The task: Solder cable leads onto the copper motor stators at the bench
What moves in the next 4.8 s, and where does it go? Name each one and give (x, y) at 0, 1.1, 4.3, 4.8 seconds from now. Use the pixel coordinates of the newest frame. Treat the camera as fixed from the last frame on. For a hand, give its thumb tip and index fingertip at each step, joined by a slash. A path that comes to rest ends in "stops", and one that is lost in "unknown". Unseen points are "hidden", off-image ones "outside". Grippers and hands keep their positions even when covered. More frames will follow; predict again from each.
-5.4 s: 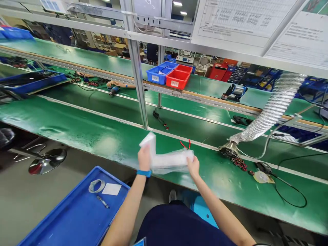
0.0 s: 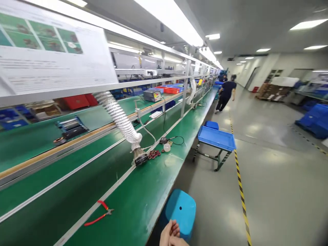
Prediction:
pile of copper motor stators: (154, 154) (157, 147) (163, 158) (164, 157)
left hand: (170, 217)/(171, 222) (162, 157)/(157, 152) (165, 174)/(159, 164) (164, 167)/(160, 161)
right hand: outside (164, 161)/(162, 153) (177, 163)/(179, 165) (192, 142)/(187, 142)

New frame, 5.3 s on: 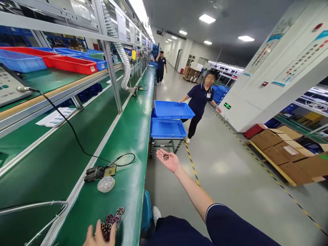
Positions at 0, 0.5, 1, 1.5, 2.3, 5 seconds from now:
copper motor stator: (166, 156) (157, 173) (157, 176) (158, 172) outside (130, 170)
right hand: (167, 154)/(160, 150) (157, 170)/(147, 165) (158, 172)/(149, 169) (160, 167)/(149, 166) (143, 191)/(151, 194) unknown

